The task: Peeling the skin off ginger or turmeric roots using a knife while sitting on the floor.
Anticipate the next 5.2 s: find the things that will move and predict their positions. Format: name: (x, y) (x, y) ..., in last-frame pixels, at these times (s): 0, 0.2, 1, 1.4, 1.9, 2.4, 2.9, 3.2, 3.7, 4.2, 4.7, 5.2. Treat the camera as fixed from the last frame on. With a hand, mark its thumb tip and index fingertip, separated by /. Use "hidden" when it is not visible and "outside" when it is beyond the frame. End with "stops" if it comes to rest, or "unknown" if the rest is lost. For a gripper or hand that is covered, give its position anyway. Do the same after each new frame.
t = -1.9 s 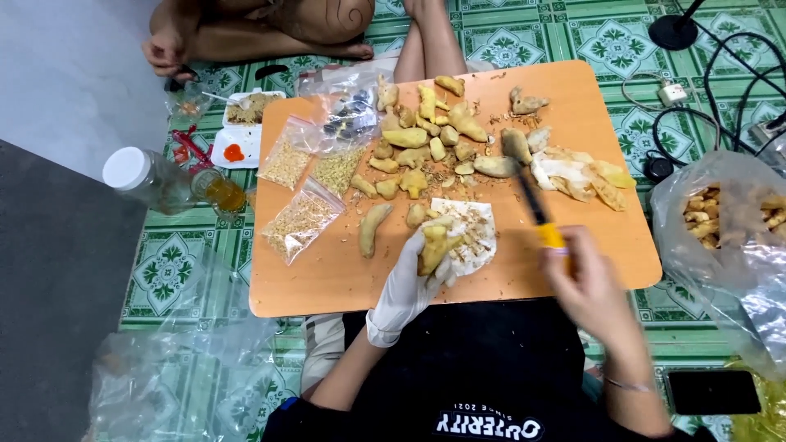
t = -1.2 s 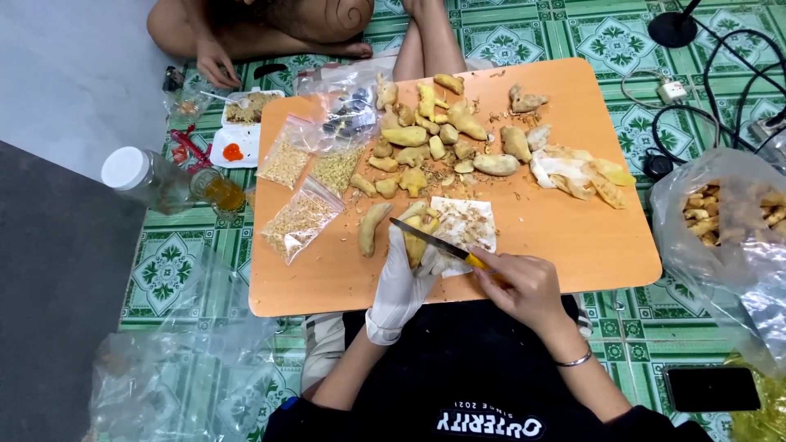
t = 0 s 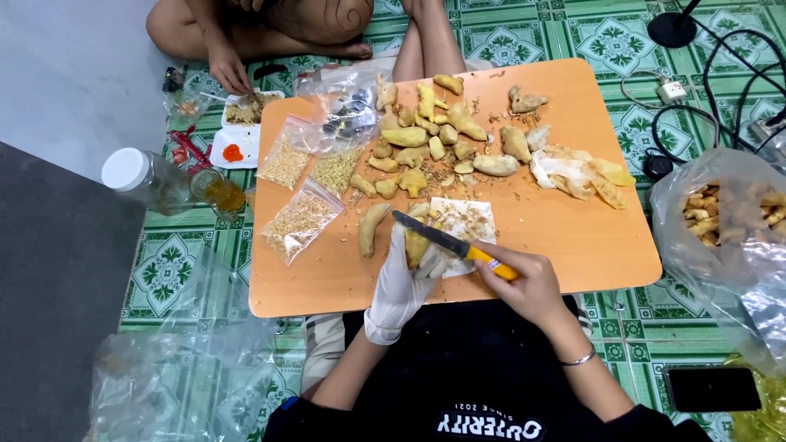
yellow-handled knife: (458, 247) (456, 253) (457, 253) (460, 240) (453, 252) (493, 215) (507, 249) (513, 257) (509, 220) (483, 233) (491, 231) (484, 242)
knobby ginger root: (416, 243) (418, 242) (416, 235) (417, 237) (422, 235) (423, 234) (436, 236) (442, 232) (448, 232) (459, 247) (463, 251) (456, 255)
left hand: (387, 221)/(415, 245) (392, 229)/(422, 238) (388, 224)/(421, 237) (392, 224)/(417, 247) (397, 224)/(417, 257) (397, 221)/(421, 252) (424, 231)/(442, 223) (442, 242)/(443, 205) (467, 258)/(430, 200) (470, 271)/(456, 223) (465, 272)/(460, 231) (463, 282)/(446, 222)
right hand: (481, 267)/(475, 250) (481, 269)/(474, 252) (483, 268)/(480, 252) (482, 264)/(481, 246) (483, 268)/(481, 251) (505, 242)/(514, 222) (532, 284)/(521, 276) (538, 305)/(527, 288) (541, 250)/(528, 232) (510, 249)/(507, 239) (514, 251)/(513, 250) (508, 257)/(506, 256)

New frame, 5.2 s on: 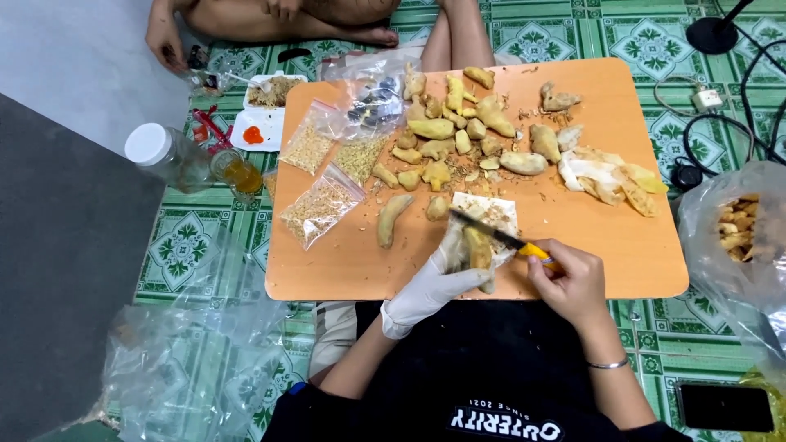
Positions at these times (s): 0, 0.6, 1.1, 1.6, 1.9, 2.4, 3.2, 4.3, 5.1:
yellow-handled knife: (507, 239) (504, 240) (507, 243) (511, 237) (524, 235) (516, 239) (516, 237) (515, 248) (538, 227)
knobby ginger root: (478, 250) (484, 260) (488, 261) (491, 259) (493, 257) (495, 256) (493, 252) (487, 255) (472, 234)
left hand: (483, 278)/(469, 217) (494, 281)/(499, 237) (504, 291)/(503, 237) (502, 296)/(497, 239) (493, 290)/(511, 242) (506, 288)/(506, 249) (496, 287)/(495, 237) (494, 284)/(491, 235) (475, 249)/(464, 215)
right hand: (531, 255)/(529, 254) (530, 257)/(529, 256) (531, 259)/(531, 257) (535, 255)/(537, 256) (544, 254)/(543, 256) (538, 256)/(539, 254) (540, 254)/(540, 254) (534, 263)/(540, 266) (551, 246)/(549, 247)

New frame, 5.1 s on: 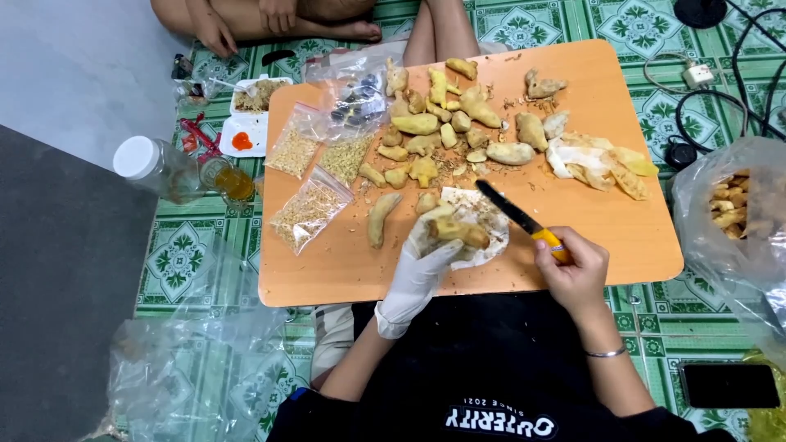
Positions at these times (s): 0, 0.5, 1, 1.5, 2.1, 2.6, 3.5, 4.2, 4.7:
yellow-handled knife: (523, 220) (495, 235) (497, 236) (500, 231) (503, 250) (494, 253) (491, 249) (508, 240) (505, 221)
knobby ginger root: (458, 231) (448, 221) (458, 233) (464, 242) (448, 251) (452, 249) (450, 244) (449, 238) (459, 243)
left hand: (461, 245)/(449, 212) (449, 232)/(443, 202) (470, 251)/(465, 219) (476, 273)/(478, 255) (470, 274)/(463, 264) (470, 269)/(467, 271) (466, 262)/(460, 268) (468, 256)/(461, 264) (465, 263)/(471, 228)
right hand: (537, 239)/(536, 240) (514, 249)/(518, 242) (516, 250)/(515, 236) (520, 250)/(519, 236) (521, 263)/(521, 245) (513, 265)/(515, 251) (514, 261)/(516, 249) (517, 252)/(520, 239) (522, 240)/(519, 219)

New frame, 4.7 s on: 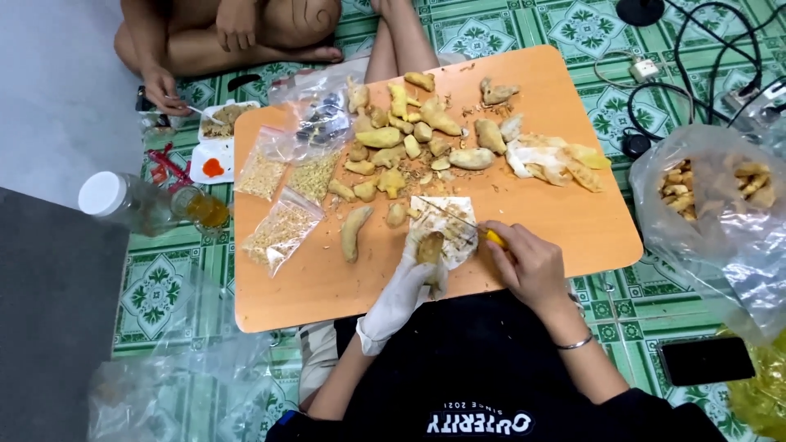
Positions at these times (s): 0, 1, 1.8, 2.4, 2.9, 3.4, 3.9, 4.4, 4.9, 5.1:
yellow-handled knife: (470, 225) (462, 254) (461, 246) (458, 255) (451, 259) (452, 255) (474, 230) (474, 223) (482, 233) (503, 243)
knobby ginger root: (430, 250) (429, 252) (429, 256) (427, 259) (431, 252) (433, 251) (424, 247) (414, 239) (423, 244) (427, 245)
left hand: (436, 270)/(440, 234) (460, 259)/(443, 224) (458, 256)/(453, 230) (451, 266)/(440, 232) (462, 269)/(432, 223) (450, 265)/(432, 228) (451, 254)/(419, 218) (428, 245)/(421, 223) (446, 253)/(435, 229) (449, 258)/(437, 226)
right hand: (488, 242)/(484, 222) (477, 260)/(480, 249) (484, 256)/(487, 243) (480, 260)/(482, 248) (470, 264)/(468, 251) (477, 261)/(476, 249) (488, 243)/(486, 228) (480, 238)/(484, 227) (496, 253)/(511, 250) (520, 269)/(531, 259)

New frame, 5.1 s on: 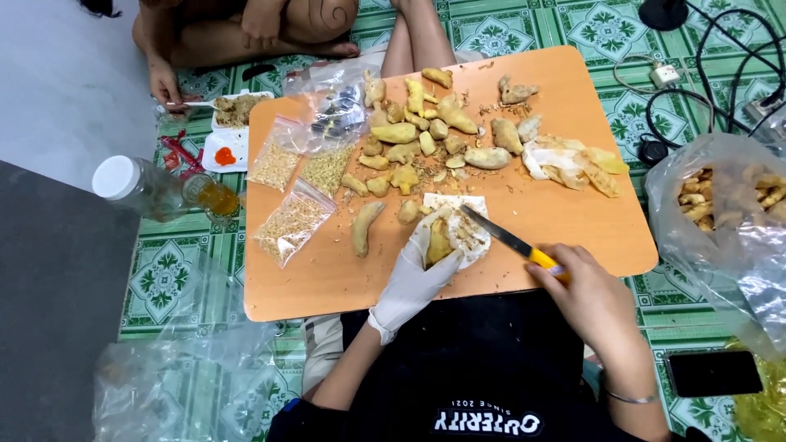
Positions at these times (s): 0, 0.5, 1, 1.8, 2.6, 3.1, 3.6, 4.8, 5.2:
yellow-handled knife: (515, 243) (472, 246) (475, 249) (461, 254) (464, 242) (464, 248) (456, 243) (508, 228) (538, 215)
left hand: (461, 256)/(449, 224) (462, 264)/(449, 237) (461, 253)/(447, 235) (473, 250)/(454, 228) (455, 247)/(437, 226) (465, 254)/(447, 223) (468, 248)/(450, 229) (465, 257)/(438, 225) (466, 243)/(428, 216)
right hand: (531, 269)/(543, 260) (496, 255)/(494, 248) (485, 257)/(490, 248) (487, 260)/(487, 253) (481, 254)/(485, 242) (477, 258)/(481, 246) (478, 253)/(482, 241) (526, 253)/(536, 242) (554, 243)/(563, 228)

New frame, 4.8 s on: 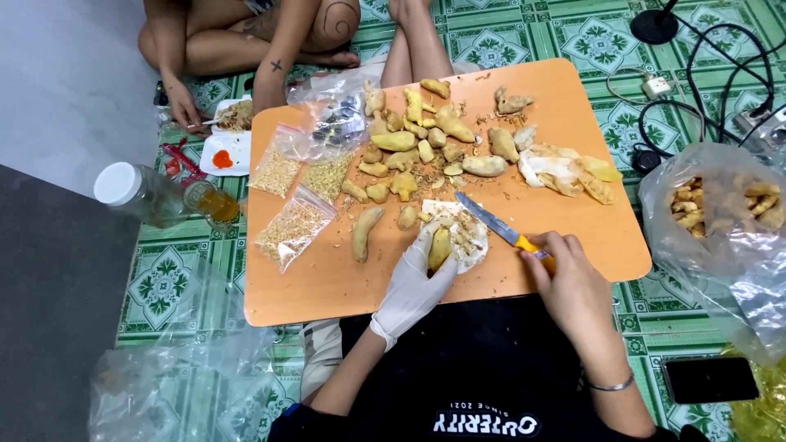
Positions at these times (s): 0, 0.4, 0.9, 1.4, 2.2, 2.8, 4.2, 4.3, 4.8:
yellow-handled knife: (506, 232) (535, 220) (491, 213) (480, 231) (489, 234) (490, 233) (469, 253) (471, 255) (474, 258)
knobby ginger root: (438, 248) (431, 244) (424, 242) (423, 246) (434, 257) (437, 257) (418, 254) (419, 254) (425, 260)
left hand: (463, 260)/(437, 229) (464, 247)/(428, 220) (453, 250)/(425, 220) (441, 252)/(432, 231) (467, 260)/(437, 239) (470, 266)/(445, 248) (444, 259)/(425, 232) (443, 259)/(425, 234) (453, 266)/(438, 234)
right hand: (523, 257)/(533, 246) (550, 247)/(559, 233) (505, 233)/(504, 221) (493, 244)/(496, 237) (503, 244)/(505, 235) (504, 243)/(506, 234) (483, 262)/(488, 248) stops

